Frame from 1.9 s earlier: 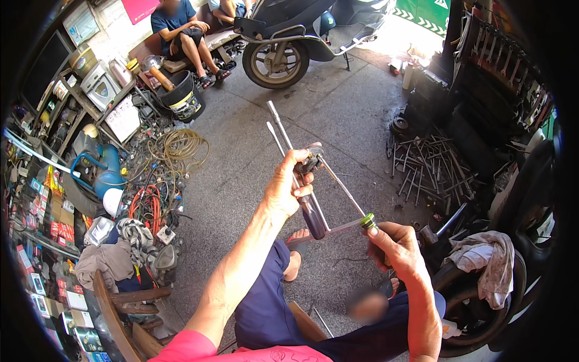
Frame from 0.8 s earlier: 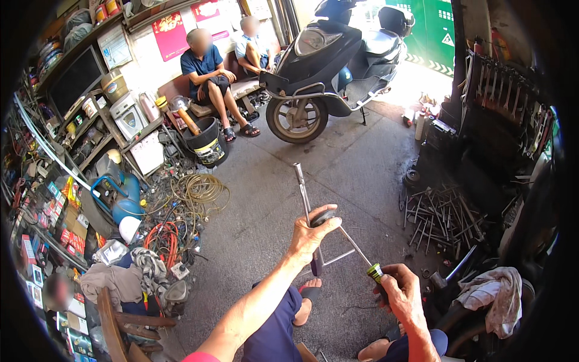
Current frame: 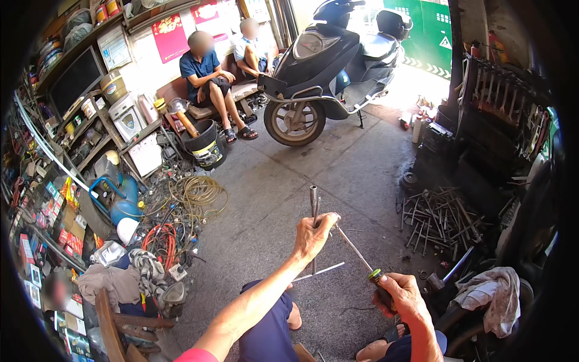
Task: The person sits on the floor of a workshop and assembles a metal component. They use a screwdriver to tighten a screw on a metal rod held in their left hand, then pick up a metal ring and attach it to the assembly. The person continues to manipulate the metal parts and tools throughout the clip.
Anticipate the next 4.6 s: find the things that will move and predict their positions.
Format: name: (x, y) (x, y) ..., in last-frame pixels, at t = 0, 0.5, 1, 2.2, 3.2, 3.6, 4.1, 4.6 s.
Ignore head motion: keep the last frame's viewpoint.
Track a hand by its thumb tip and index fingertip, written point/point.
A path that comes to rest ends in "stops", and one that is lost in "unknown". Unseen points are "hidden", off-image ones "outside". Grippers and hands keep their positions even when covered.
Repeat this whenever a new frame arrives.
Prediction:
green and black screwdriver: (375, 274) (370, 276) (373, 255) stops
T-handle wrench and purple screwdriver bunch: (315, 240) (308, 244) (315, 248) (316, 253) stops
left hand: (333, 214)/(338, 219) (328, 224)/(332, 230) (327, 215)/(332, 225) (322, 215)/(327, 230) stops
right hand: (382, 276)/(373, 287) (376, 281)/(376, 288) (401, 265)/(408, 249) (394, 256)/(410, 242) (386, 266)/(404, 245) (386, 267)/(402, 254) (384, 266)/(403, 247) (388, 263)/(402, 253)

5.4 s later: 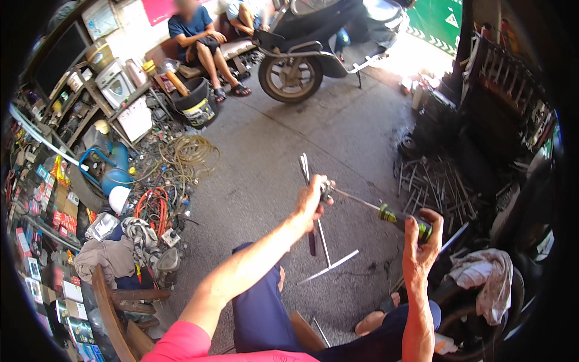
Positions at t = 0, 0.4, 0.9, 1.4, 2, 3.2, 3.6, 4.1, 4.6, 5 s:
green and black screwdriver: (383, 212) (385, 216) (385, 218) (388, 220) (386, 221) (374, 222) (379, 220) (385, 217) stops
T-handle wrench and purple screwdriver bunch: (317, 215) (321, 216) (321, 219) (320, 220) (319, 219) (324, 225) (321, 218) stops
right hand: (410, 220)/(422, 214) (411, 229)/(427, 219) (408, 236)/(429, 221) (416, 231)/(434, 223) (410, 233)/(429, 225) (389, 246)/(423, 231) (397, 244)/(428, 229) (408, 239)/(434, 226) (411, 237)/(436, 225) unknown

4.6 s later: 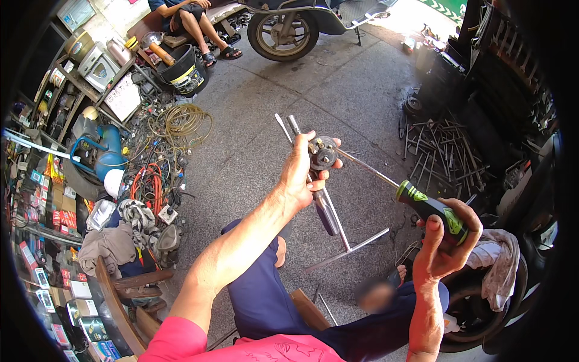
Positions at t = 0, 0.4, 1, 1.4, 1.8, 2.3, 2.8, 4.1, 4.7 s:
green and black screwdriver: (403, 191) (402, 190) (400, 190) (398, 190) (401, 184) (385, 189) (392, 189) (389, 180) (383, 158)
round metal component: (323, 153) (322, 152) (321, 151) (323, 152) (321, 151) (317, 151) (320, 154) (316, 149) (312, 147)
T-handle wrench and purple screwdriver bunch: (321, 185) (321, 184) (318, 183) (319, 184) (322, 182) (302, 180) (306, 183) (306, 178) (302, 177)
left hand: (310, 132)/(336, 144) (309, 132)/(336, 144) (307, 132)/(332, 144) (311, 133)/(335, 146) (309, 132)/(335, 144) (309, 133)/(325, 146) (335, 153)/(329, 163) (333, 148)/(329, 156) (329, 144)/(321, 158)

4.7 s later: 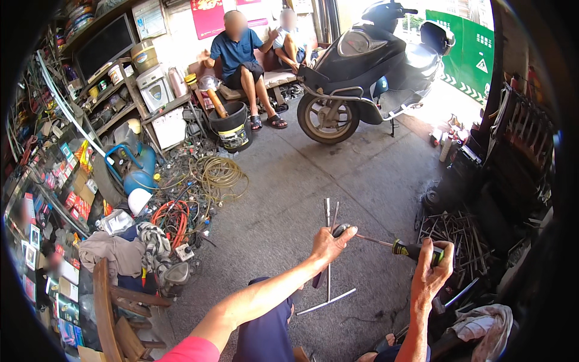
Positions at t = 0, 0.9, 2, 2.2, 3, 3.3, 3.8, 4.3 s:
right hand: (431, 240)/(433, 250) (423, 254)/(442, 238) (416, 251)/(431, 247) (416, 251)/(432, 245) (416, 256)/(429, 249) (415, 253)/(431, 246) (418, 254)/(432, 246) (416, 261)/(434, 242)

